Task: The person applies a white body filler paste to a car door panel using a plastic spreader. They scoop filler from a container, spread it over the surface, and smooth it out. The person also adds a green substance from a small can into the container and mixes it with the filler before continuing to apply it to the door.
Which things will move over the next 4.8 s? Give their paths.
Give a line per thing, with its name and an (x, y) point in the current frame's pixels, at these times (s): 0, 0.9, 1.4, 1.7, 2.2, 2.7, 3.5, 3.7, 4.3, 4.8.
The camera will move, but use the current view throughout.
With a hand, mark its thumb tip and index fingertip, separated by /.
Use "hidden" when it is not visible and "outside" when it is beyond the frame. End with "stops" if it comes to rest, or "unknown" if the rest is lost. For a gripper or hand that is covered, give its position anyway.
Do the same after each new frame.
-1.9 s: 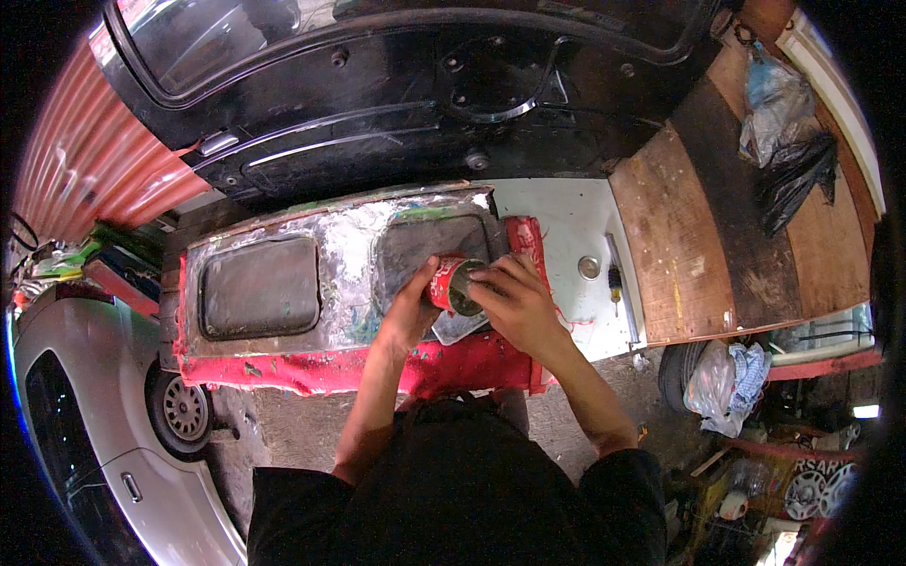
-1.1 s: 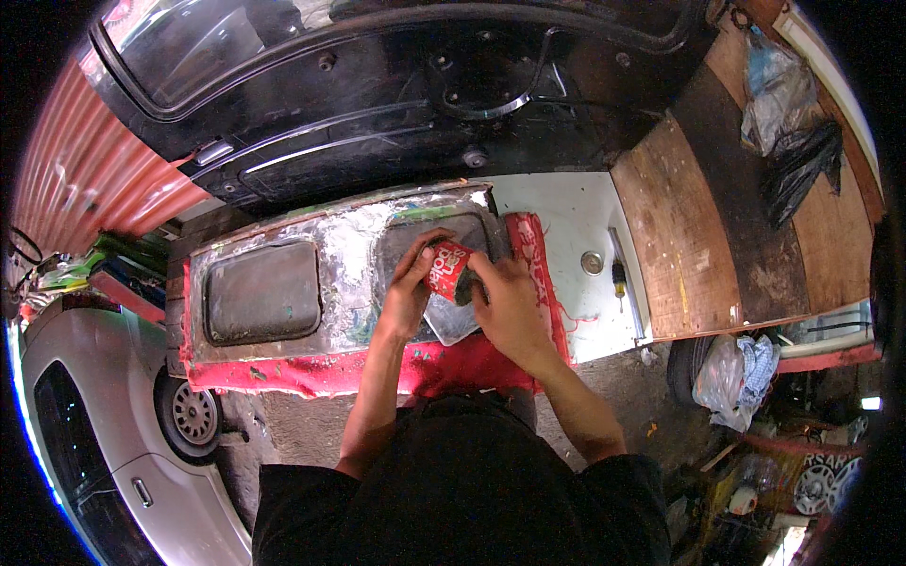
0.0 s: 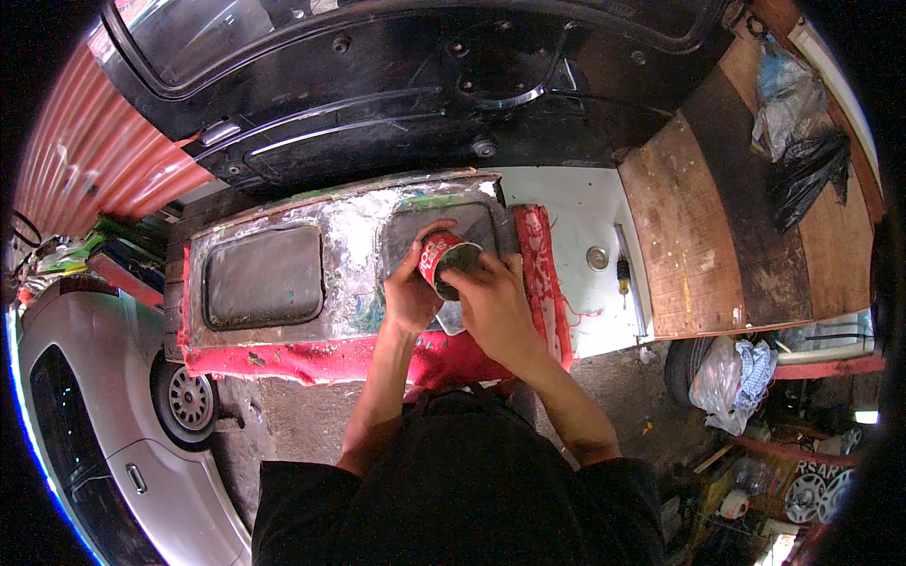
small red filler can: (449, 265) (445, 265) (441, 264) (438, 261) (440, 264) (444, 266) (436, 263) (437, 265) (434, 267) (429, 266)
small plastic spreader: hidden hidden hidden hidden hidden (452, 264) (449, 279) (449, 283) (454, 275) (458, 269)
left hand: (413, 240)/(448, 224) (414, 237)/(453, 225) (418, 242)/(455, 229) (413, 239)/(452, 224) (409, 238)/(448, 225) (411, 237)/(447, 222) (407, 236)/(439, 223) (405, 238)/(437, 226) (402, 241)/(434, 225) (392, 249)/(420, 222)
right hand: (463, 289)/(443, 270) (460, 285)/(445, 274) (456, 272)/(449, 258) (452, 275)/(442, 264) (449, 287)/(442, 277) (469, 282)/(457, 260) (456, 286)/(444, 274) (456, 287)/(446, 275) (451, 289)/(448, 274) (458, 275)/(462, 253)

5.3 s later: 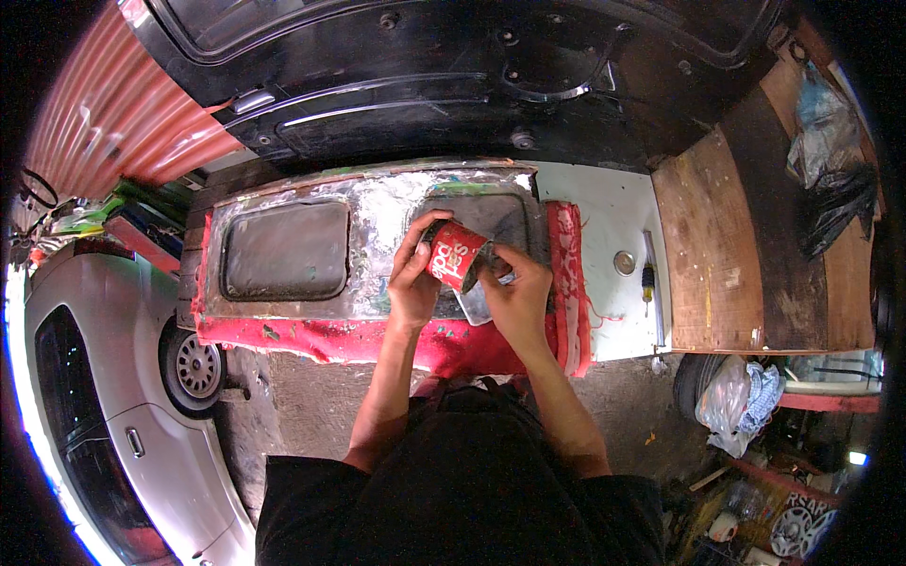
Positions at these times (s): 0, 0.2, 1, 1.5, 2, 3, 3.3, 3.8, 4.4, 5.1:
small red filler can: (457, 255) (461, 254) (475, 260) (479, 269) (436, 263) (447, 295) (451, 286) stops
small plastic spreader: (486, 258) hidden hidden hidden (477, 278) (498, 297) (500, 304) (515, 321) (534, 291) (548, 293)
left hand: (423, 244)/(443, 213) (430, 245)/(447, 214) (471, 269)/(474, 231) (465, 278)/(478, 239) (398, 260)/(422, 225) (421, 298)/(434, 281) stops
right hand: (482, 269)/(486, 250) (480, 269)/(482, 249) (479, 269)/(471, 260) (486, 274)/(471, 273) (492, 286)/(479, 280) (511, 311)/(506, 293) (508, 330)/(498, 308) (528, 341)/(515, 322) (537, 304)/(541, 306) (548, 305)/(551, 299)

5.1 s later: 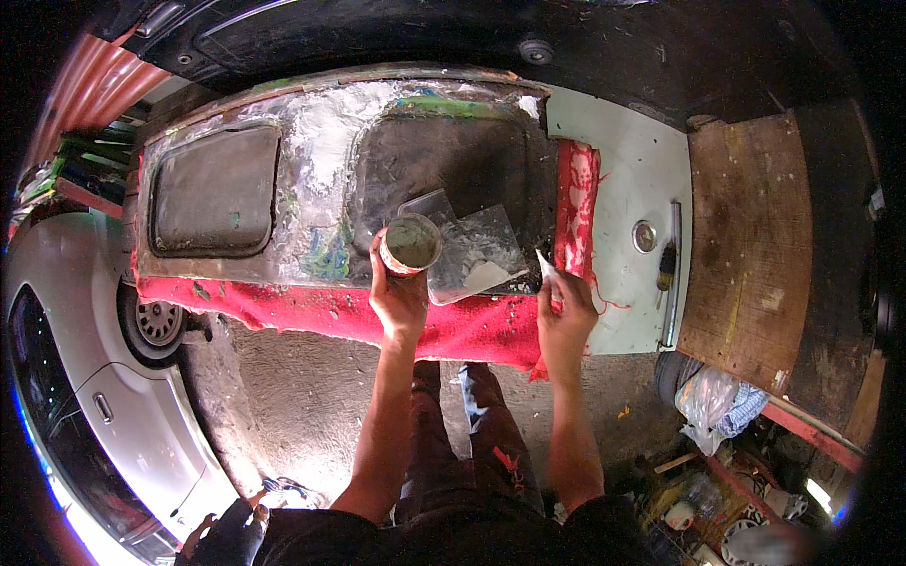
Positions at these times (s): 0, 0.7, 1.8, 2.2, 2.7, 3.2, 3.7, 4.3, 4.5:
small red filler can: (411, 245) (400, 256) (589, 303) (637, 325) (532, 298) (306, 353) (194, 409) (227, 338) (271, 330)
small plastic spreader: (545, 267) (500, 267) hidden hidden hidden hidden hidden (362, 283) (410, 293)
left hand: (368, 254)/(385, 228) (365, 253)/(389, 227) (498, 194)/(553, 169) (536, 203)/(589, 176) (466, 227)/(497, 179) (321, 299)/(331, 236) (214, 376)/(231, 292) (207, 317)/(228, 275) (242, 324)/(269, 272)
right hand: (543, 285)/(548, 277) (512, 281)/(518, 269) (575, 303)/(602, 264) (585, 298)/(607, 263) (500, 277)/(493, 238) (385, 277)/(376, 267) (321, 294)/(309, 295) (390, 296)/(386, 296) (441, 301)/(437, 301)

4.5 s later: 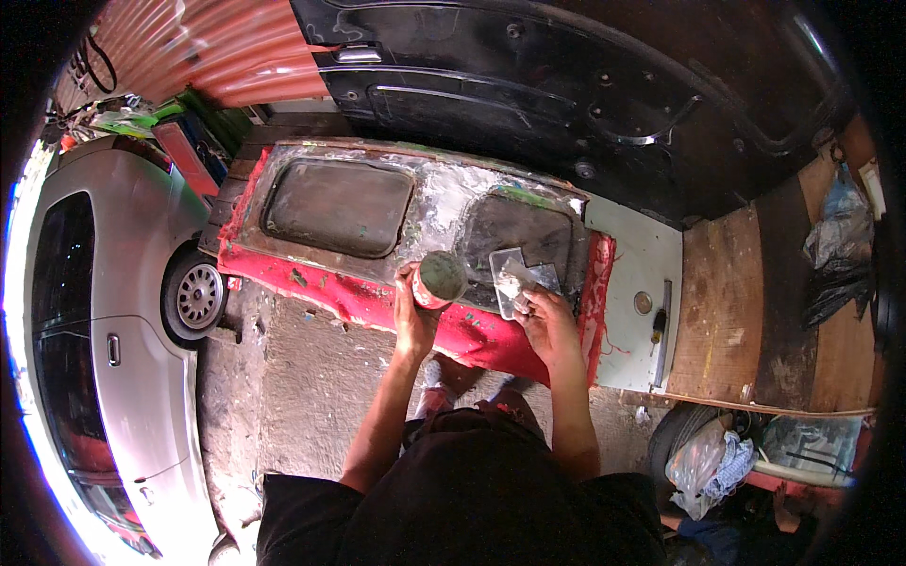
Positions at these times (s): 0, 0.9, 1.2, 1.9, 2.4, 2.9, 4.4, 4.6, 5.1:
small red filler can: (439, 280) (605, 329) (615, 319) stops
small plastic spreader: (512, 286) (639, 299) (637, 301) (606, 284) (553, 282) (545, 290) (551, 348) (568, 334) (564, 285)
clear plastic mixing board: (522, 279) (522, 279) (522, 279) (522, 279) (522, 279) (505, 303) (519, 322) (507, 322) (508, 300)
left hand: (396, 282)/(417, 261) (614, 347)/(586, 325) (620, 336)/(598, 310) (582, 332)/(568, 312) (493, 320)/(479, 321) (495, 331)/(496, 312) (504, 351)/(487, 322) (499, 353)/(478, 323) (492, 341)/(472, 307)
right hand: (529, 292)/(526, 292) (649, 305)/(645, 304) (645, 308)/(642, 308) (615, 290)/(613, 288) (566, 287)/(565, 290) (558, 295)/(556, 297) (574, 353)/(560, 345) (587, 335)/(583, 325) (576, 284)/(573, 271)

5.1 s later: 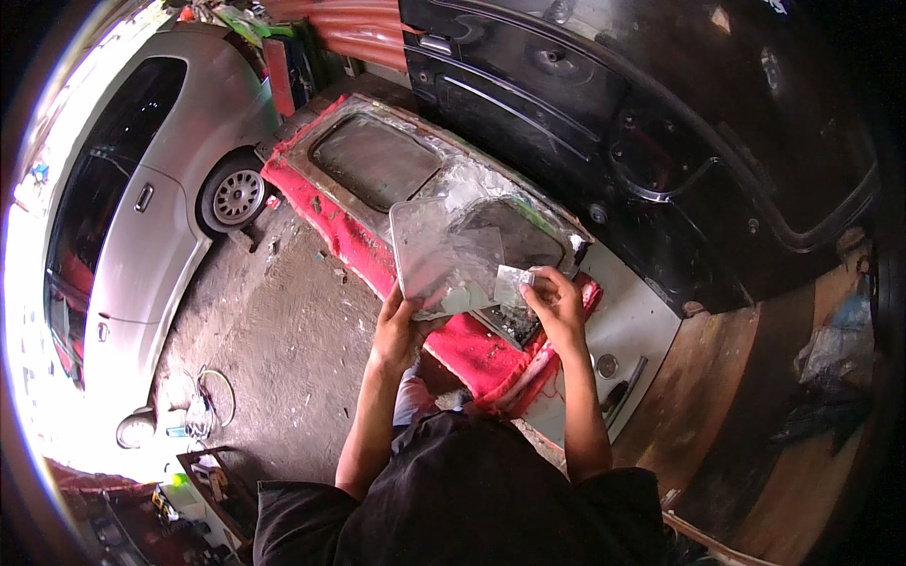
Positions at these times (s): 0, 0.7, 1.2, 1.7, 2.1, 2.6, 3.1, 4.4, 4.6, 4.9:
small plastic spreader: (512, 284) (439, 252) (420, 245) (467, 261) (523, 288) (556, 307) (529, 281) (468, 233) (506, 235) (499, 231)
clear plastic mixing board: (443, 262) (407, 218) (410, 214) (459, 228) (529, 261) (571, 283) (550, 260) (489, 209) (487, 197) (496, 201)
left hand: (418, 297)/(420, 265) (374, 242)/(385, 214) (374, 221)/(385, 214) (420, 227)/(433, 220) (493, 249)/(496, 244) (545, 269)/(551, 266) (523, 249)/(542, 250) (458, 189)/(473, 191) stops
right hand: (523, 288)/(527, 276) (446, 258)/(451, 246) (425, 250)/(430, 242) (468, 266)/(477, 259) (524, 293)/(534, 289) (555, 312)/(565, 309) (527, 283)/(535, 282) (468, 246)/(479, 236) (503, 242)/(518, 243) (503, 236)/(516, 234)

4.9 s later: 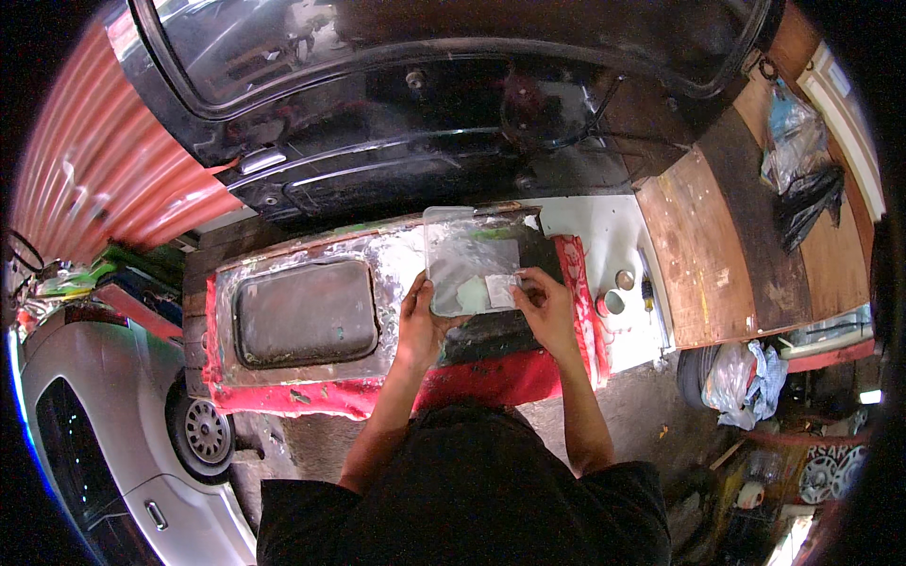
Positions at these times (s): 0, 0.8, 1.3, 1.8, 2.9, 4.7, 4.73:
small plastic spreader: (503, 290) (500, 288) (496, 286) (471, 286) (445, 330) (409, 317) (410, 324)
clear plastic mixing board: (469, 265) (488, 259) (488, 255) (459, 258) (430, 306) (362, 358) (361, 357)
left hand: (428, 282)/(439, 267) (458, 270)/(456, 260) (457, 263)/(454, 255) (426, 273)/(425, 262) (411, 337)/(402, 316) (346, 402)/(328, 379) (346, 401)/(328, 377)
right hand: (511, 292)/(517, 280) (507, 289)/(512, 275) (502, 288)/(507, 277) (476, 287)/(480, 277) (442, 334)/(439, 326) (416, 325)/(413, 312) (418, 326)/(415, 314)

